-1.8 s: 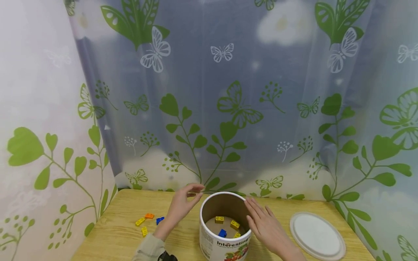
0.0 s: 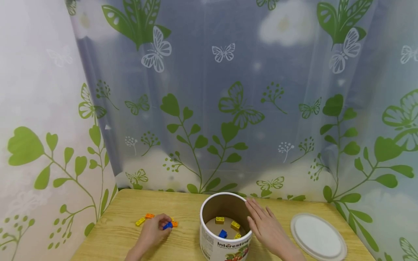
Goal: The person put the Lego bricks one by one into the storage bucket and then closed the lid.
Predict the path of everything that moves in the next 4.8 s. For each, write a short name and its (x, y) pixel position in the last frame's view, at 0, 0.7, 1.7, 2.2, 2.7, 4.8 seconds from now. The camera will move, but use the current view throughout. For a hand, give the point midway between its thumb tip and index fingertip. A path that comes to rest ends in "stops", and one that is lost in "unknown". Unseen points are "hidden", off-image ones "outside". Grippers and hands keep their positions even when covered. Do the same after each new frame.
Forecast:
blue Lego brick: (168, 226) (181, 206) (219, 198) (223, 203) (233, 236) (233, 236)
left hand: (174, 221) (186, 202) (223, 195) (227, 200) (228, 201) (152, 221)

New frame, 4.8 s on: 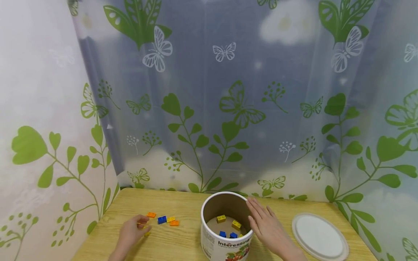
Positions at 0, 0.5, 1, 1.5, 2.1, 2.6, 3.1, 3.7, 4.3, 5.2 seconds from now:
yellow Lego brick: (147, 233) (147, 228) (148, 230) (154, 224) (177, 206) (198, 198) (221, 200) (226, 208) (232, 230) (232, 230)
left hand: (154, 219) (154, 223) (154, 225) (161, 219) (183, 202) (202, 194) (224, 196) (229, 204) (221, 189) (165, 194)

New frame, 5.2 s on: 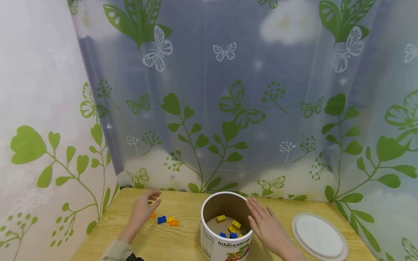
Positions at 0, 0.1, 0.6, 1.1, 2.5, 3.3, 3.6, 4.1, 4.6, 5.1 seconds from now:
yellow Lego brick: (142, 219) (142, 219) (143, 218) (144, 220) (180, 201) (219, 202) (225, 205) (227, 212) (220, 224) (220, 224)
left hand: (164, 194) (160, 197) (150, 213) (149, 217) (186, 198) (222, 198) (228, 202) (229, 203) (219, 190) (186, 185)

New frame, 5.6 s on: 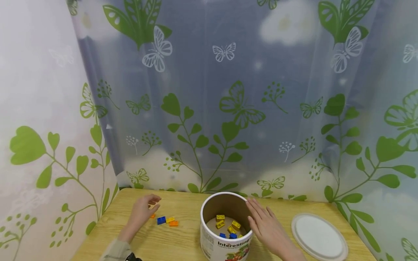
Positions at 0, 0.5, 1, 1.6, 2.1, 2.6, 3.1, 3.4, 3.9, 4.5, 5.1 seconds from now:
orange Lego brick: (153, 216) (151, 215) (149, 219) (155, 214) (169, 207) (182, 204) (205, 204) (218, 203) (227, 210) (227, 226) (227, 226)
left hand: (163, 199) (157, 212) (156, 215) (162, 211) (174, 204) (188, 201) (209, 200) (222, 201) (230, 207) (226, 199) (202, 185)

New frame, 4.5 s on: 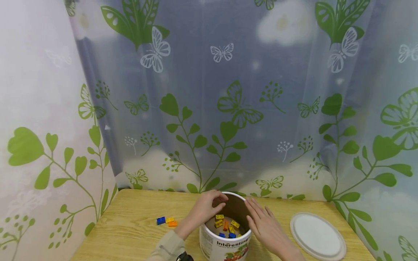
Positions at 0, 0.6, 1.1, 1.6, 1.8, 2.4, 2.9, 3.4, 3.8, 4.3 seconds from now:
blue Lego brick: (161, 220) (161, 220) (161, 220) (161, 220) (160, 219) (160, 218) (165, 209) (173, 204) (186, 201) (208, 200)
left hand: (225, 199) (201, 185) (176, 193) (168, 210) (168, 215) (166, 215) (172, 205) (180, 201) (192, 197) (214, 198)

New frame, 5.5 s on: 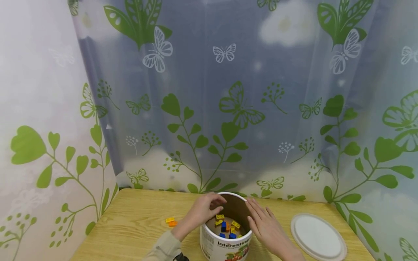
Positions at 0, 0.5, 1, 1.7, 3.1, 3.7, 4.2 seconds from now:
yellow Lego brick: (170, 220) (170, 220) (170, 220) (171, 219) (177, 207) (199, 201) (216, 204)
left hand: (223, 201) (207, 189) (186, 197) (173, 213) (183, 204) (202, 198) (218, 201)

